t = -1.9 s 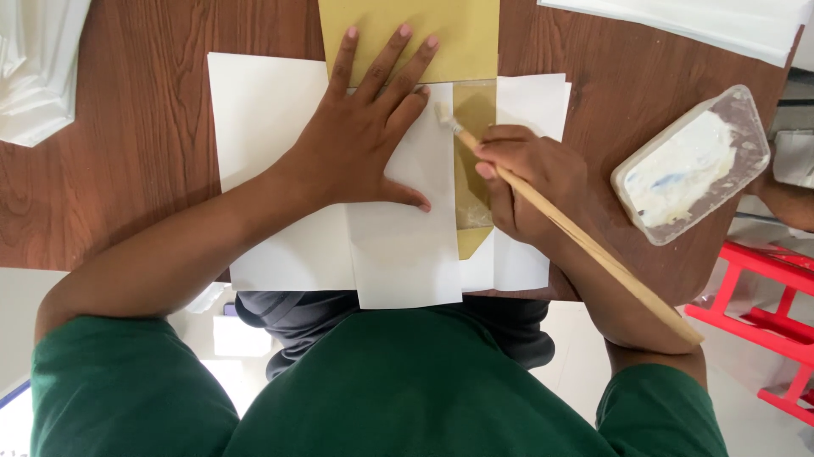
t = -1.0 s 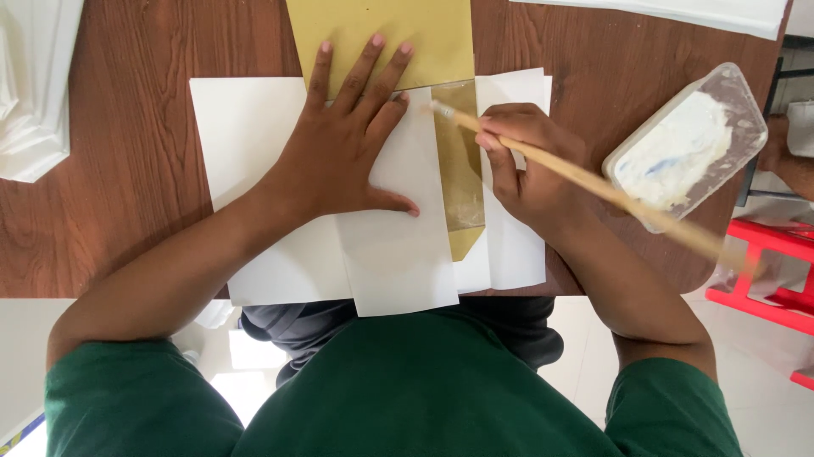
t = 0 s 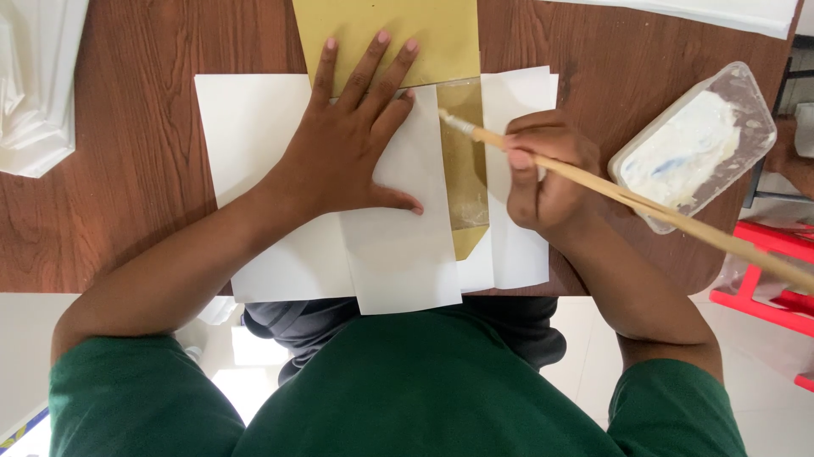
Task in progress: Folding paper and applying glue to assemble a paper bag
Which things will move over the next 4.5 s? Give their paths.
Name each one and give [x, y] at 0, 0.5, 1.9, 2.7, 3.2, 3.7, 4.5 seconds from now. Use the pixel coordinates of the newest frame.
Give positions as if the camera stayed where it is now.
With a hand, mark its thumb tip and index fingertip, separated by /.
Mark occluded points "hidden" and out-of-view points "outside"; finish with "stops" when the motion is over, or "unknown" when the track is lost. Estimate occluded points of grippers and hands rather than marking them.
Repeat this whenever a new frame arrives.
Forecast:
long wooden glue brush: [630, 199] [617, 196] [560, 95] [593, 262] [602, 258] [562, 120] [533, 297]
left hand: [432, 219]/[401, 104] [427, 218]/[413, 93] [430, 229]/[410, 95] [423, 247]/[417, 88] stops
right hand: [518, 150]/[516, 138] [484, 158]/[480, 151] [492, 148]/[487, 166] [466, 213]/[475, 205] [471, 210]/[472, 202] [460, 197]/[461, 208] [455, 212]/[468, 201]

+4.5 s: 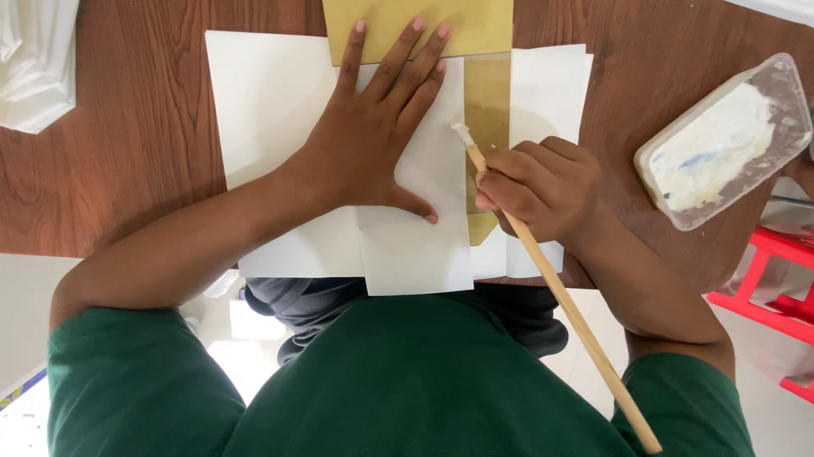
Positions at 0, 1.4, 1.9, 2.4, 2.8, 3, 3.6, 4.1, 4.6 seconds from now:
long wooden glue brush: [557, 287] [627, 162] [632, 204] [626, 212] [618, 109] [626, 108] [557, 97] [620, 174] [583, 213]
right hand: [480, 193]/[494, 182] [491, 183]/[493, 187] [510, 147]/[523, 173] [528, 162]/[520, 156] [498, 173]/[496, 177] [542, 131]/[521, 140] [504, 144]/[498, 163] [495, 153]/[514, 183] [497, 132]/[502, 130]

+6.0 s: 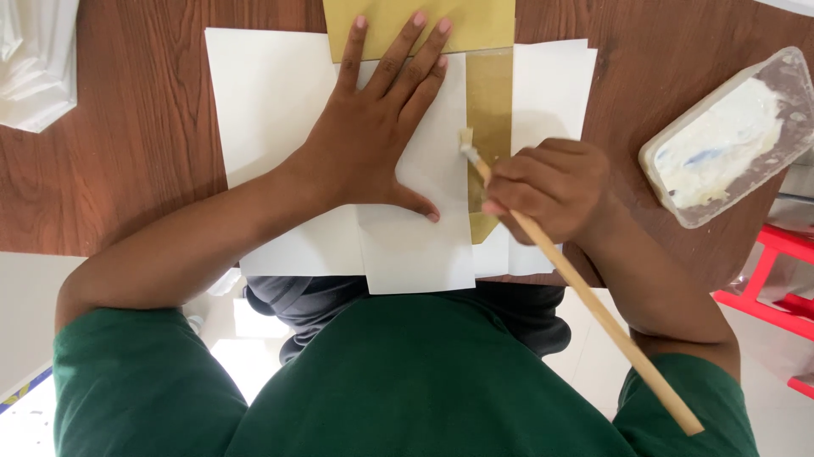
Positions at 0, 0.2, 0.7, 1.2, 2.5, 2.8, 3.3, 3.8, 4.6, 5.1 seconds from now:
long wooden glue brush: [580, 286] [630, 180] [627, 208] [627, 196] [784, 204] [768, 227] [778, 359] [810, 363] outside [730, 285]
clear plastic tub of white glue: [728, 137] [728, 137] [728, 137] [728, 137] [735, 140] [673, 192] [662, 191] [665, 190] [697, 163] [699, 163]
left hand: [443, 228]/[446, 53] [441, 226]/[444, 54] [440, 226]/[445, 54] [440, 226]/[445, 54] [552, 208]/[528, 72] [614, 294]/[632, 221] [646, 279]/[662, 204] [655, 272]/[654, 200] [692, 257]/[694, 178] [468, 251]/[456, 214]
right hand: [481, 205]/[502, 195] [498, 195]/[504, 201] [490, 210]/[493, 212] [484, 212]/[486, 219] [765, 187]/outside [705, 228]/[793, 206] [757, 311]/[717, 277] [762, 308]/[739, 287] outside [767, 293]/[723, 280]

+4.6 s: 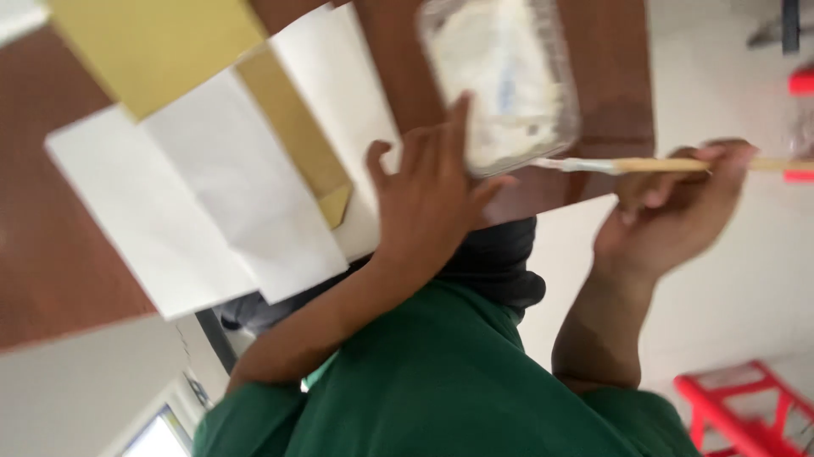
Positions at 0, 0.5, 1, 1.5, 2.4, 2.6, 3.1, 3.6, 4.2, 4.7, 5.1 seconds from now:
long wooden glue brush: [680, 165] [566, 189] [444, 275] [403, 208] [407, 228] [395, 264] [338, 161] [380, 286] [414, 293] [400, 234] [395, 248]
left hand: [518, 174]/[461, 99] [289, 246]/[250, 218] [283, 224]/[241, 169] [279, 220]/[233, 166] [283, 222]/[235, 165] [279, 224]/[237, 166] [278, 224]/[232, 167] [281, 223]/[234, 165] stops
right hand: [748, 159]/[695, 163] [592, 185]/[563, 186] [370, 248]/[367, 230] [349, 225]/[356, 221] [337, 236]/[347, 226] [318, 222]/[316, 214] [298, 197]/[325, 208] [316, 246]/[329, 223] [328, 263]/[338, 240] [341, 252]/[354, 245] [324, 229]/[333, 223]

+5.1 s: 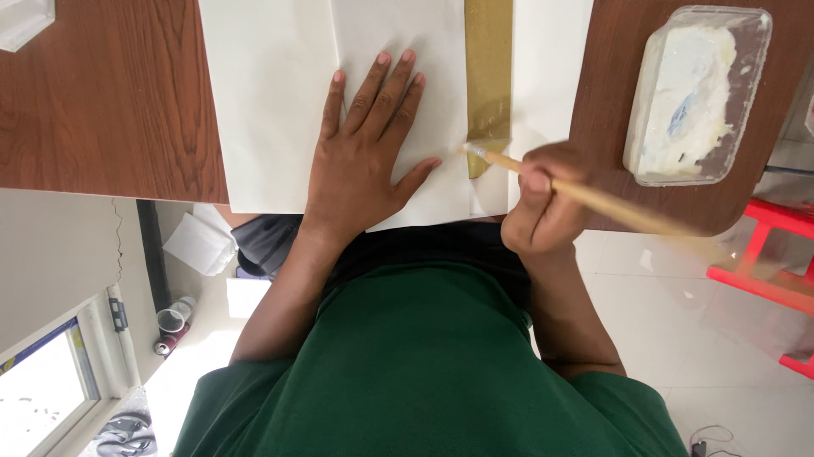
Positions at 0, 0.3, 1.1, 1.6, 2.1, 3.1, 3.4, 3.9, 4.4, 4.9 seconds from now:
long wooden glue brush: [623, 213] [603, 285] [631, 293] [631, 256] [621, 207] [619, 271] [618, 294] [614, 297] [624, 285] [644, 234]
right hand: [540, 171]/[529, 170] [516, 224]/[511, 207] [551, 252]/[532, 231] [529, 233]/[522, 227] [515, 213]/[505, 211] [523, 235]/[512, 219] [525, 239]/[514, 216] [523, 240]/[513, 217] [553, 208]/[531, 201] [596, 221]/[577, 214]

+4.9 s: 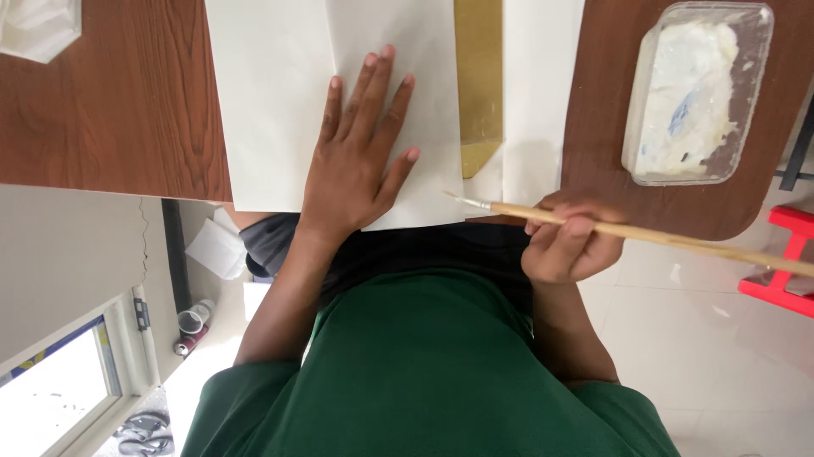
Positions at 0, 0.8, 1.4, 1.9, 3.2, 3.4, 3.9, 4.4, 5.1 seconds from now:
long wooden glue brush: [632, 232] [669, 210] [691, 124] [678, 119] stops
folded white paper sheet: [404, 94] [404, 94] [404, 94] [404, 94] [428, 113] [421, 112] [418, 108] stops
left hand: [419, 146]/[411, 77] [580, 190]/[576, 190] [630, 96]/[642, 97] [544, 87]/[534, 80] [412, 48]/[420, 2] [407, 50]/[413, 4] [408, 44]/[409, 0] [411, 44]/outside [415, 42]/outside
right hand: [582, 219]/[566, 213] [655, 204]/[626, 194] outside outside [498, 148]/[523, 119] [493, 143]/[552, 103] [461, 122]/[479, 129] [452, 118]/[467, 129] [449, 121]/[470, 128]

